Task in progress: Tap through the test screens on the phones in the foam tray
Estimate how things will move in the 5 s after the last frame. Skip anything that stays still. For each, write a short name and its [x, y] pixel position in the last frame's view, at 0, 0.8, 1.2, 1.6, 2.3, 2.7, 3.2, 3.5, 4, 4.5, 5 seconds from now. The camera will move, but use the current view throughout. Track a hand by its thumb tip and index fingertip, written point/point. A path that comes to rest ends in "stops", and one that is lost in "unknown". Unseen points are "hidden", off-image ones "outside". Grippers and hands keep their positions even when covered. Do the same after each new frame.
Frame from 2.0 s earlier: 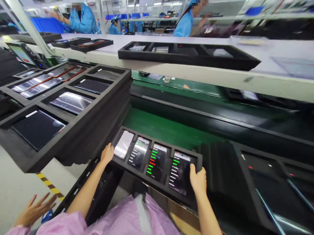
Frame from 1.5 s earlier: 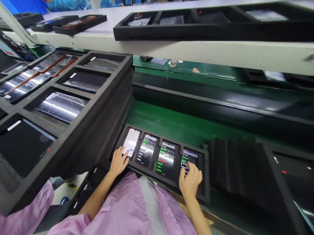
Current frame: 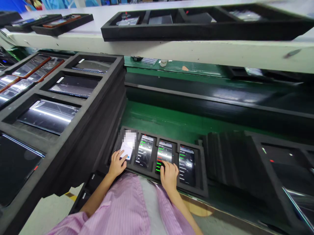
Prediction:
left hand: [123, 160]/[128, 156] [122, 160]/[126, 156] [122, 159]/[126, 156] [123, 160]/[127, 156] [141, 155]/[141, 148] [140, 154]/[142, 146] [136, 159]/[140, 157] [134, 162]/[138, 161] [136, 157]/[139, 154] [136, 151]/[140, 149] [136, 154]/[139, 151]
right hand: [162, 167]/[161, 162] [163, 167]/[161, 162] [162, 167]/[160, 162] [160, 165]/[158, 160] [157, 158]/[156, 153] [188, 168]/[188, 163] [195, 183]/[190, 176] [188, 185]/[184, 178] [170, 167]/[166, 162] [170, 160]/[167, 158] [173, 166]/[169, 160]

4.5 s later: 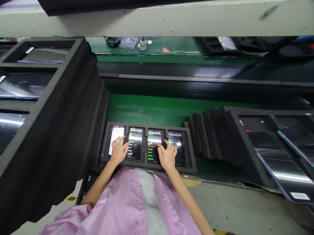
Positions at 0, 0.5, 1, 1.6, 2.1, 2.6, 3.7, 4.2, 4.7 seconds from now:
right hand: [160, 148]/[157, 146] [163, 153]/[159, 148] stops

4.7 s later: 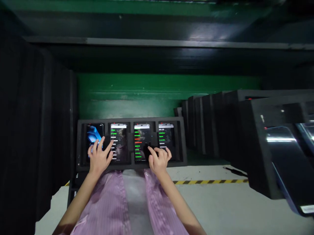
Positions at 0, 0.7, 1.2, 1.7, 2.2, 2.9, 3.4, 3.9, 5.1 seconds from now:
left hand: [110, 150]/[112, 141] [107, 155]/[111, 147] [107, 160]/[112, 153] [110, 161]/[114, 154] [117, 118]/[117, 110] [118, 112]/[116, 118] [119, 112]/[117, 117] [110, 126]/[113, 128] [116, 127]/[117, 127]
right hand: [151, 154]/[147, 148] [168, 155]/[164, 149] [167, 159]/[164, 152] [170, 164]/[167, 157] [171, 120]/[170, 113] [163, 112]/[161, 115] [162, 112]/[159, 116] [174, 126]/[171, 122] [169, 123]/[170, 118]

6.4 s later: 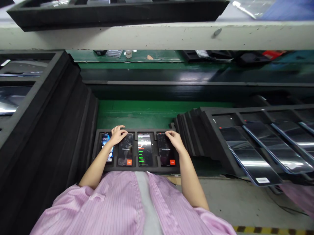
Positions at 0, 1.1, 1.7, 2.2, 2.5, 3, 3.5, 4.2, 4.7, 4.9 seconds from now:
black smartphone: [126, 149] [126, 149] [126, 149] [126, 149] [127, 151] [128, 146] [128, 153] [128, 162] [125, 149] [125, 150]
black smartphone: [166, 149] [166, 149] [166, 149] [167, 149] [168, 150] [175, 149] [190, 210] [186, 179] [166, 148] [166, 148]
left hand: [126, 133]/[128, 135] [126, 134]/[127, 134] [126, 134]/[127, 135] [126, 132]/[128, 136] [122, 136]/[133, 141] [124, 136]/[135, 141] unknown
right hand: [165, 132]/[165, 134] [165, 133]/[165, 134] [165, 134]/[165, 134] [171, 132]/[167, 133] [174, 139]/[167, 141] [182, 140]/[169, 140] [209, 203]/[181, 196] [197, 169]/[181, 168] [170, 139]/[166, 137] [169, 152]/[173, 142]

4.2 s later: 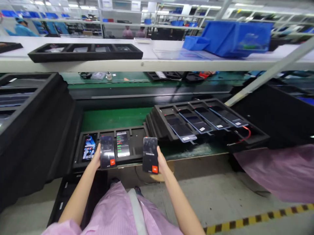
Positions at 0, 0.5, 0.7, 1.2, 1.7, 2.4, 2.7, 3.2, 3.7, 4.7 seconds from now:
black smartphone: [150, 155] [140, 141] stops
left hand: [102, 144]/[110, 147] [103, 138]/[103, 137] [109, 150]/[101, 138] [111, 154]/[104, 140] [99, 149]/[100, 141] [81, 149]/[78, 144] [81, 154]/[84, 149] [82, 162]/[87, 158] stops
right hand: [156, 146]/[147, 150] [141, 133]/[140, 134] [142, 144]/[146, 137] [143, 150]/[146, 139] [142, 145]/[146, 138] [119, 154]/[117, 150] [108, 149]/[106, 149] [108, 149]/[106, 149] [95, 154]/[94, 151] [94, 153]/[94, 151]

